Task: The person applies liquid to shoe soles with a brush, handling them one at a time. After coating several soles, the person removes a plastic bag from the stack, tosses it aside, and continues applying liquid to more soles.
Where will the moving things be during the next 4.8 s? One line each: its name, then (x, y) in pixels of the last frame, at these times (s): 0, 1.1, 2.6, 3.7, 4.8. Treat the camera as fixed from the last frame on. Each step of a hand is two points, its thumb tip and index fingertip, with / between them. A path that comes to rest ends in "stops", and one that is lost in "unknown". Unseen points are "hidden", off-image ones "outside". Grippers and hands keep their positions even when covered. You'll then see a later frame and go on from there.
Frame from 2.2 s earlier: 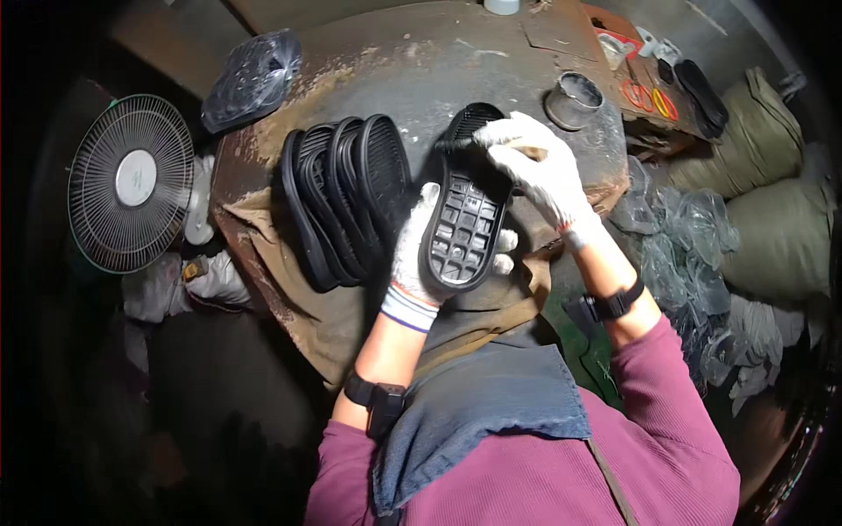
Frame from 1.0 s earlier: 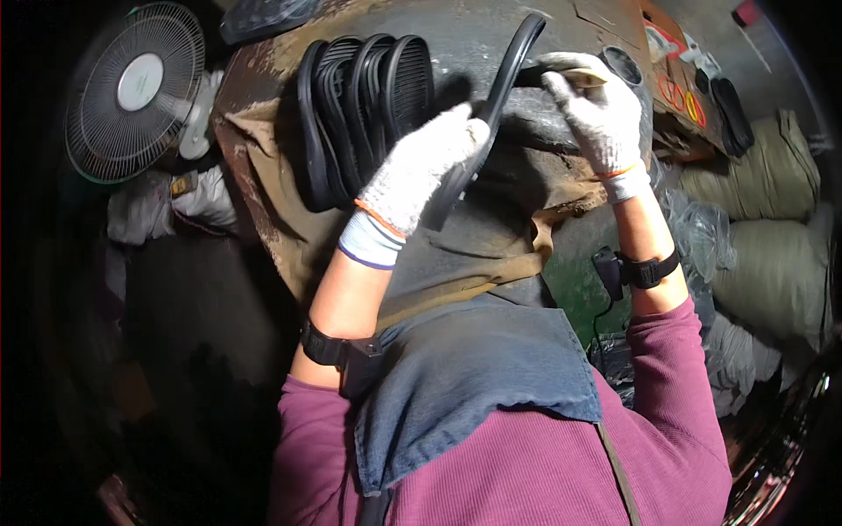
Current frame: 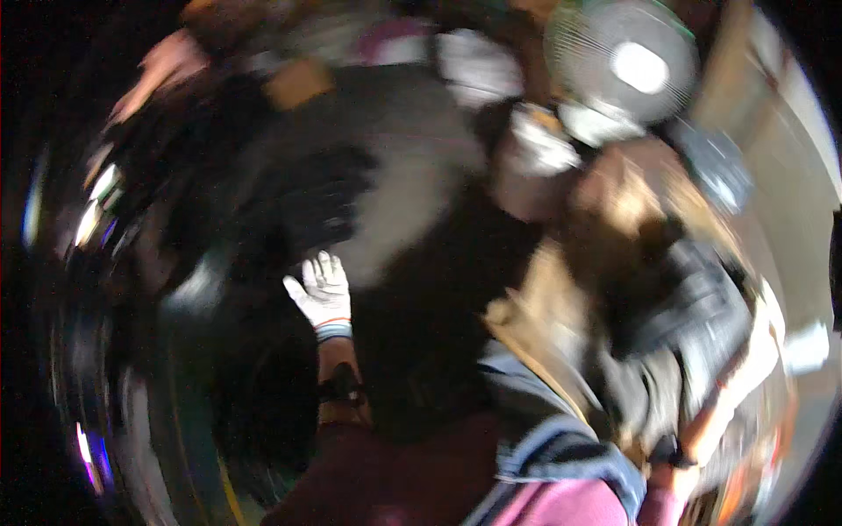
wooden-handled brush: (755, 292) (742, 426) (708, 371) (719, 403) (717, 362)
black rubber shoe sole: (697, 329) (738, 385) (739, 376) (731, 373) (724, 369)
left hand: (287, 285)/(308, 261) (666, 369)/(699, 352) (691, 358)/(698, 377) (679, 342)/(673, 374) (676, 331)/(685, 372)
right hand: (764, 385)/(770, 373) (743, 430)/(741, 431) (712, 380)/(717, 372) (720, 396)/(724, 392) (714, 365)/(718, 358)

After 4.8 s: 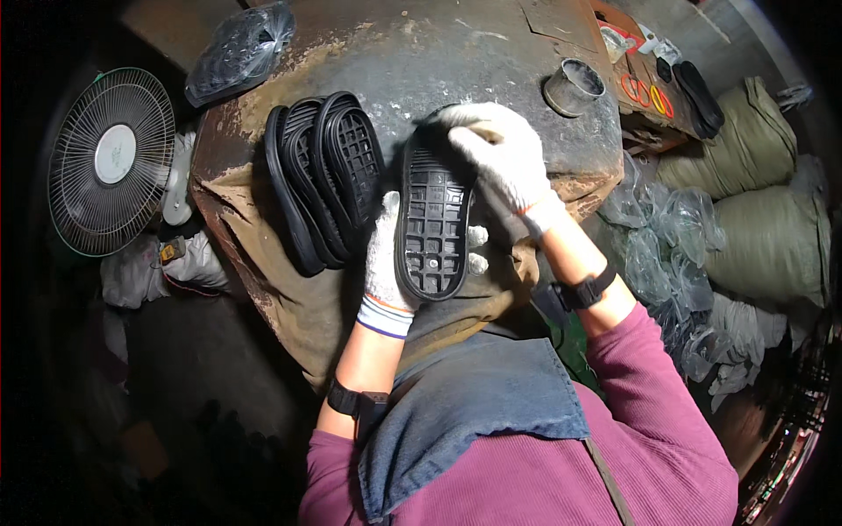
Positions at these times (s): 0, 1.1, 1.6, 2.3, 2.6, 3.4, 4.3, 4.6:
wooden-handled brush: (460, 130) (464, 240) (511, 142) (453, 83) (494, 63) (585, 78) (624, 71) (562, 53)
black rubber shoe sole: (435, 210) (377, 157) (448, 184) hidden hidden hidden hidden hidden
black rubber shoe sole: (353, 160) (353, 160) (353, 160) (353, 160) (353, 160) (352, 224) (448, 80) (504, 130)
left hand: (389, 195)/(455, 186) (305, 165)/(390, 150) (428, 241)/(434, 216) outside/(286, 511) (248, 415)/(237, 392) (360, 188)/(362, 185) (374, 94)/(479, 73) (442, 121)/(513, 132)
right hand: (462, 138)/(456, 125) (467, 257)/(453, 237) (502, 145)/(500, 129) (491, 86)/(471, 75) (552, 67)/(538, 52) (584, 79)/(584, 77) (628, 92)/(630, 80) (590, 67)/(583, 53)

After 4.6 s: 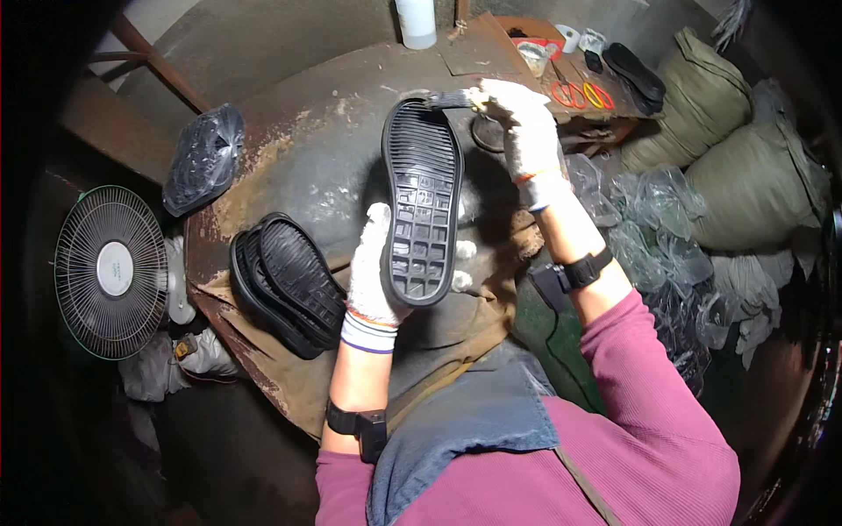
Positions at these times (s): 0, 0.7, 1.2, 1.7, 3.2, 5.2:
wooden-handled brush: (466, 99) (424, 270) (456, 209) (453, 155) (399, 288) (305, 207)
black rubber shoe sole: (422, 200) (384, 215) (400, 224) (411, 248) (366, 251) hidden
left hand: (371, 207)/(435, 196) (354, 218)/(401, 198) (377, 229)/(393, 208) (372, 253)/(416, 245) (343, 259)/(384, 232) (297, 484)/(286, 479)
right hand: (494, 102)/(485, 90) (439, 263)/(430, 248) (454, 212)/(445, 203) (456, 163)/(444, 151) (408, 294)/(393, 281) (323, 196)/(314, 181)

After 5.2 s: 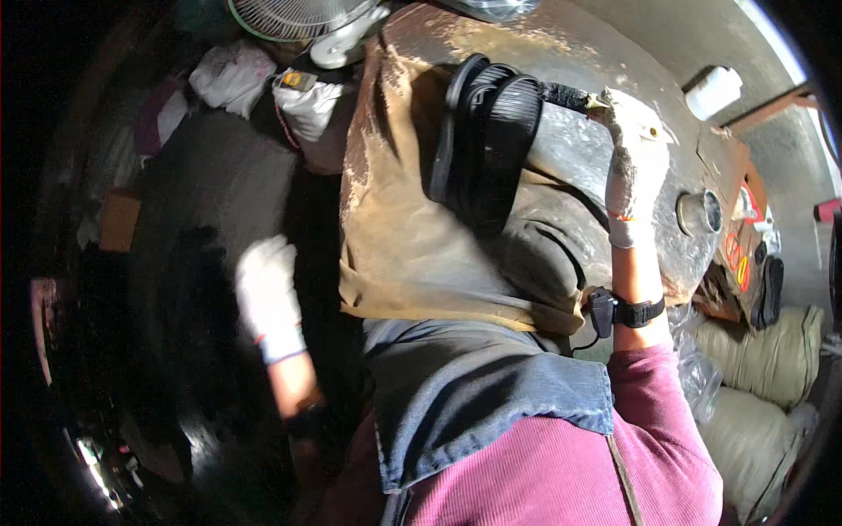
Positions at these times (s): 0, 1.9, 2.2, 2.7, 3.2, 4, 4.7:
wooden-handled brush: (587, 103) (706, 164) (667, 147) (602, 233) (664, 220) (668, 174) (657, 180)
black rubber shoe sole: (507, 151) (625, 169) (604, 196) (599, 158) (611, 189) (596, 199) (589, 197)
left hand: (266, 278)/(260, 264) (589, 137)/(634, 172) (568, 148)/(609, 193) (553, 125)/(600, 151) (573, 155)/(599, 190) (571, 153)/(614, 199) (556, 169)/(603, 200)
right hand: (613, 115)/(610, 99) (710, 182)/(712, 167) (677, 160)/(680, 143) (612, 237)/(611, 224) (665, 218)/(677, 202) (663, 163)/(664, 152) (656, 177)/(658, 169)

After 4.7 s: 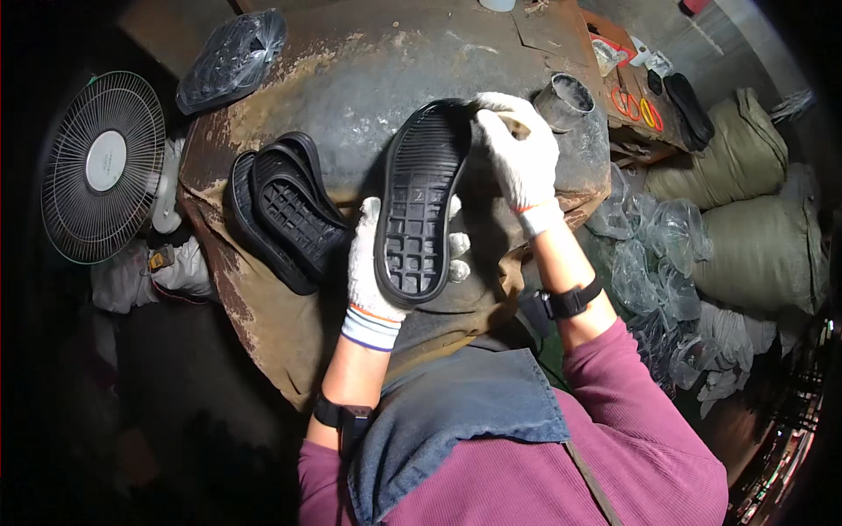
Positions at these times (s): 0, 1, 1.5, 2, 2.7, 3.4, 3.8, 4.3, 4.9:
wooden-handled brush: (489, 118) (405, 244) (404, 232) (442, 147) (323, 214) (347, 339) (345, 292) (351, 150) (279, 202)
black rubber shoe sole: (422, 201) (382, 183) (345, 165) (385, 195) (322, 266) (242, 247) (257, 227) (306, 344) hidden
left hand: (372, 201)/(442, 188) (336, 203)/(391, 174) (293, 184)/(351, 159) (378, 231)/(378, 197) (277, 266)/(340, 233) (196, 306)/(276, 222) (239, 286)/(252, 226) (304, 380)/(320, 339) outside
right hand: (485, 117)/(483, 106) (409, 256)/(396, 239) (392, 245)/(388, 223) (432, 151)/(438, 133) (327, 223)/(311, 211) (384, 346)/(361, 334) (337, 309)/(322, 286) (381, 130)/(366, 119) (303, 181)/(269, 184)

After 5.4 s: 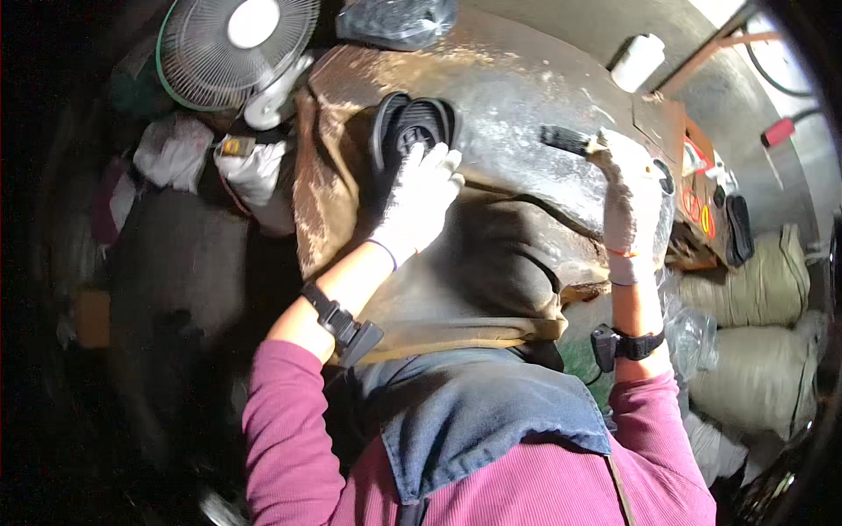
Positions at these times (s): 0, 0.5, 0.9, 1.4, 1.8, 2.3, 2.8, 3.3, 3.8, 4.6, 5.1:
wooden-handled brush: (585, 143) (681, 183) (646, 177) (684, 189) (624, 148) (564, 190) (572, 229) (593, 194) (586, 160) (527, 211) (530, 261)
black rubber shoe sole: (420, 147) (430, 197) (462, 156) (547, 144) (588, 191) (562, 195) (553, 187) (546, 211) (540, 211) (519, 205) (511, 161)
left hand: (451, 189)/(456, 177) (403, 202)/(423, 189) (401, 167)/(403, 153) (479, 134)/(543, 155) (532, 165)/(581, 195) (508, 174)/(557, 195) (509, 157)/(538, 173) (502, 189)/(537, 223) (498, 189)/(547, 214) (478, 192)/(525, 200) (450, 145)/(508, 162)
right hand: (606, 165)/(604, 149) (682, 189)/(684, 176) (644, 180)/(647, 179) (694, 198)/(693, 190) (641, 161)/(640, 146) (576, 193)/(571, 180) (567, 233)/(564, 222) (589, 190)/(591, 182) (589, 164)/(590, 152) (532, 227)/(529, 215) (527, 274)/(523, 257)

